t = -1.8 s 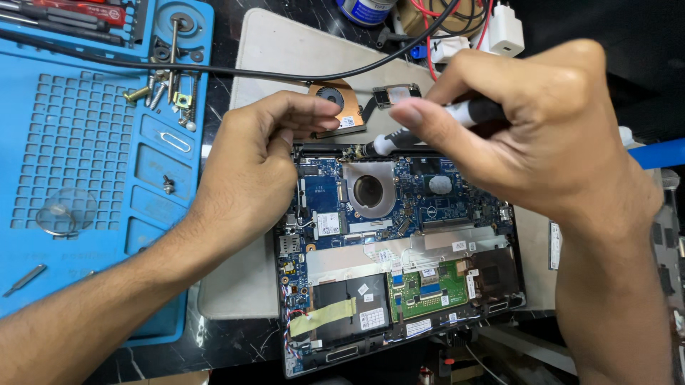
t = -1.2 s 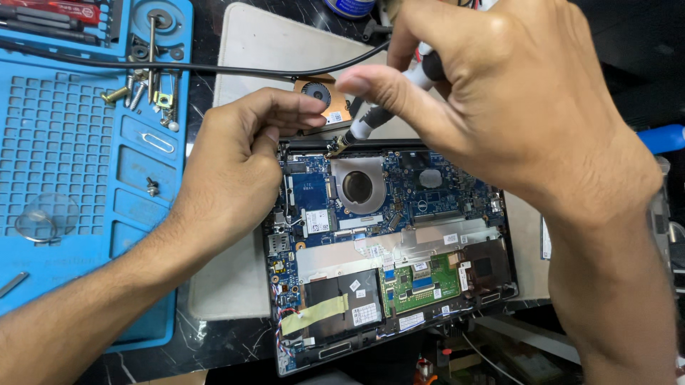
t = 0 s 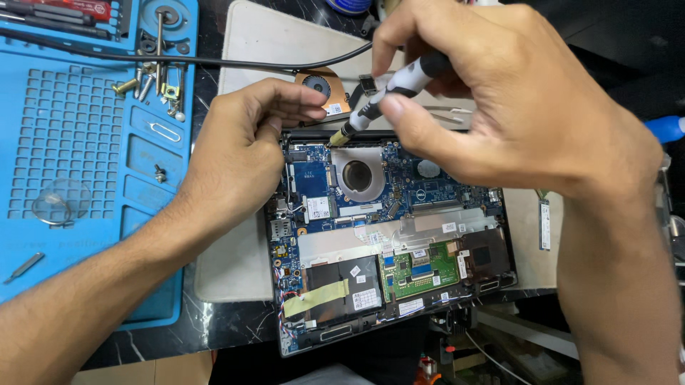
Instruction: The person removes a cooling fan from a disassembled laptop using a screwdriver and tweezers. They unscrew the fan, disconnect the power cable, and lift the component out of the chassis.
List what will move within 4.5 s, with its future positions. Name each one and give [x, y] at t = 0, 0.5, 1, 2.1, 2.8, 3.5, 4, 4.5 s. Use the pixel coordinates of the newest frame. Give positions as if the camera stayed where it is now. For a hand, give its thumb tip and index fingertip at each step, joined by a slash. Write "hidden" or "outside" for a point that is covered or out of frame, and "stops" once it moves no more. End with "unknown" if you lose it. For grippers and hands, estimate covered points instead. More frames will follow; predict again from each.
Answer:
black and white precision screwdriver: [394, 91] [399, 91] [400, 90] [410, 105] [408, 121] [463, 99] [453, 112] [463, 126]
left hand: [278, 115]/[323, 100] [280, 112]/[323, 100] [281, 113]/[321, 99] [281, 117]/[322, 103] [285, 119]/[324, 103] [300, 110]/[330, 99] [344, 119]/[339, 116] [341, 122]/[342, 123]
right hand: [390, 101]/[386, 71] [440, 119]/[388, 64] [392, 73]/[396, 67] [413, 131]/[404, 82] [387, 151]/[401, 96] [471, 94]/[504, 77] [481, 117]/[494, 104] [482, 123]/[496, 117]

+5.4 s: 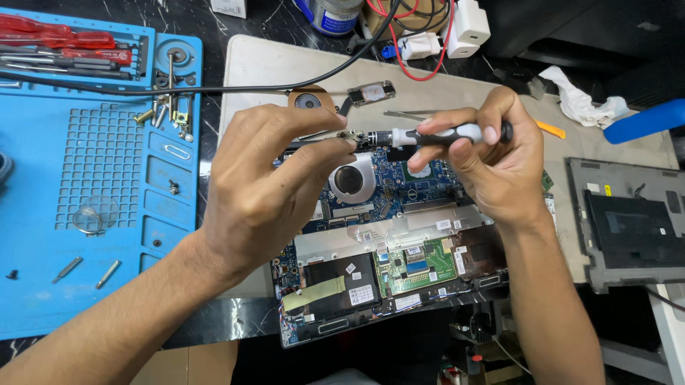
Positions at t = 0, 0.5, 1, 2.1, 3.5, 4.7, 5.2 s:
black and white precision screwdriver: [430, 137] [433, 139] [424, 146] [415, 154] [384, 176] [313, 191] [313, 194]
left hand: [341, 144]/[344, 148] [317, 119]/[329, 115] [275, 131]/[303, 124] [287, 141]/[299, 123] [282, 140]/[309, 127] [292, 116]/[324, 115] [321, 203]/[344, 195]
right hand: [456, 142]/[486, 138] [459, 142]/[484, 137] [441, 148]/[484, 131] [421, 144]/[430, 152] [383, 168]/[424, 157] [312, 145]/[344, 163] [300, 137]/[327, 148]

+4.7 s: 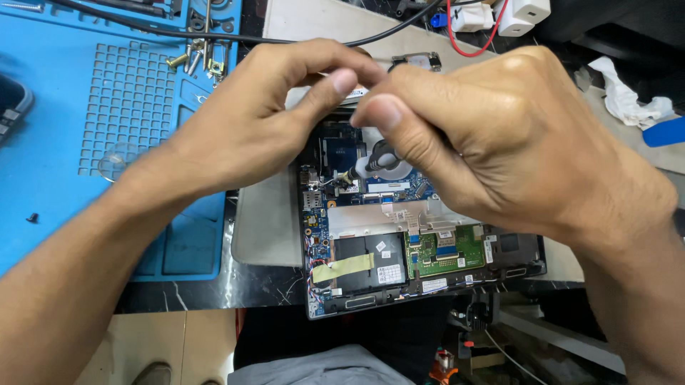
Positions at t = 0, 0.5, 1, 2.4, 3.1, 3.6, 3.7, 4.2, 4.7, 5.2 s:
black and white precision screwdriver: [372, 160] [374, 163] [371, 164] hidden [373, 164] [374, 169] [383, 166] [422, 157] [496, 150] [541, 149]
small silver metal bracket: hidden hidden hidden hidden hidden hidden hidden hidden [337, 188] [391, 174]
left hand: [355, 75]/[385, 79] [383, 175]/[404, 168] [368, 169]/[387, 149] [389, 126]/[361, 118] [403, 146]/[348, 169] [411, 155]/[401, 100] [408, 183]/[427, 152] [328, 162]/[356, 144] [335, 189]/[341, 161] [391, 187]/[395, 166]
right hand: [383, 108]/[409, 133] [375, 97]/[393, 114] [384, 88]/[347, 68] [364, 97]/[322, 35] [386, 89]/[351, 51] [390, 91]/[366, 54] [407, 83]/[371, 38] [385, 164]/[382, 96] [477, 132]/[502, 79] [555, 137]/[569, 95]

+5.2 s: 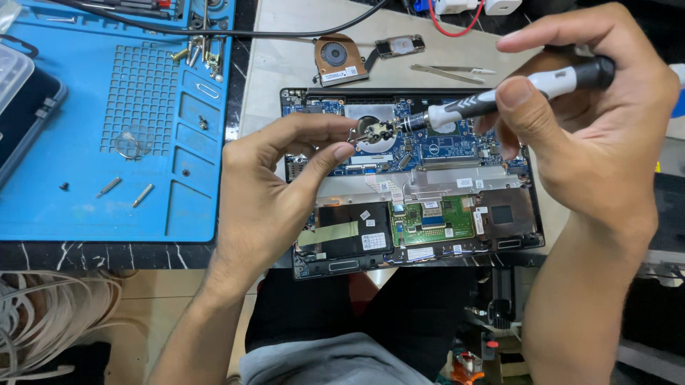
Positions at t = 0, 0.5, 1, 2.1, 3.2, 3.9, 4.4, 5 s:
black and white precision screwdriver: [492, 101] [525, 95] [533, 81] [404, 98] [381, 90] [329, 73] [316, 71] [324, 63]
small silver metal bracket: [355, 136] [389, 126] hidden [286, 66] stops
left hand: [351, 144]/[355, 126] [377, 129]/[376, 117] [292, 58]/[292, 59] [274, 133]/[280, 105] [277, 150]/[287, 109] [276, 150]/[286, 106] [325, 79]/[334, 83] [316, 89]/[349, 57]
right hand: [497, 84]/[516, 47] [536, 73]/[559, 45] [552, 59]/[568, 42] [398, 93]/[421, 84] [373, 84]/[396, 68] [322, 54]/[294, 34] [315, 23]/outside unknown

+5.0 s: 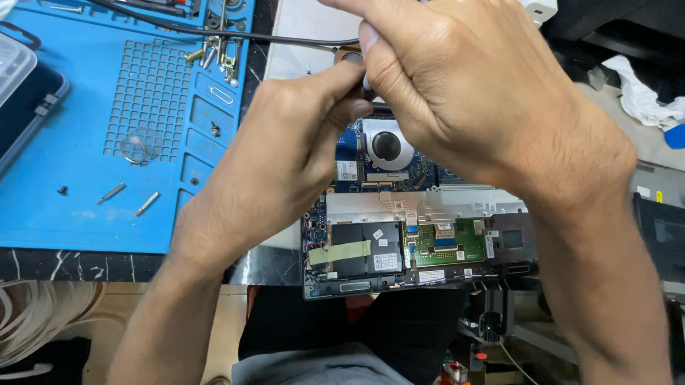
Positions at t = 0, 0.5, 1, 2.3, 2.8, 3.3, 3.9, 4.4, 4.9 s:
black and white precision screwdriver: [365, 83] [351, 103] [348, 100] [378, 74] [426, 77] [476, 72] [487, 63] [472, 72] [459, 95]
left hand: [352, 108]/[394, 80] [364, 108]/[387, 83] [373, 105]/[373, 108] [376, 124]/[352, 70] [301, 94]/[322, 81] [347, 125]/[345, 119] [302, 83]/[294, 82] [295, 61]/[274, 61] [302, 74]/[273, 72]

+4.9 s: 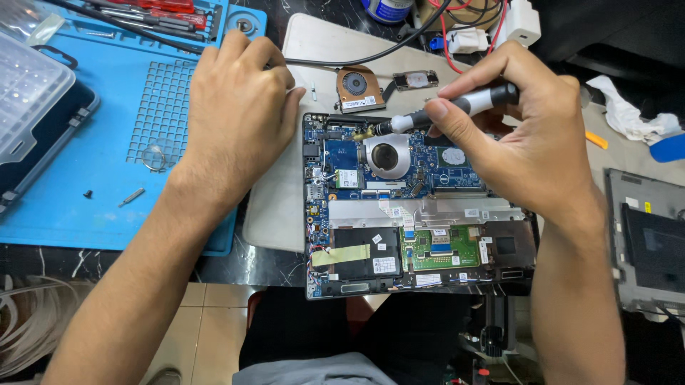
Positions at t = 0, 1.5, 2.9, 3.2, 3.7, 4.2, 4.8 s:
black and white precision screwdriver: [444, 110] [407, 199] [368, 205] [345, 209] [346, 209] [330, 221] [346, 215]
left hand: [304, 91]/[277, 90] [284, 200]/[316, 172] [311, 227]/[351, 183] [353, 214]/[355, 222] [365, 217]/[357, 186] [362, 214]/[339, 198] [370, 236]/[373, 233]
right hand: [429, 100]/[450, 96] [410, 194]/[439, 177] [367, 178]/[353, 171] [337, 173]/[312, 160] [337, 160]/[318, 150] [323, 178]/[294, 150] [348, 175]/[318, 148]

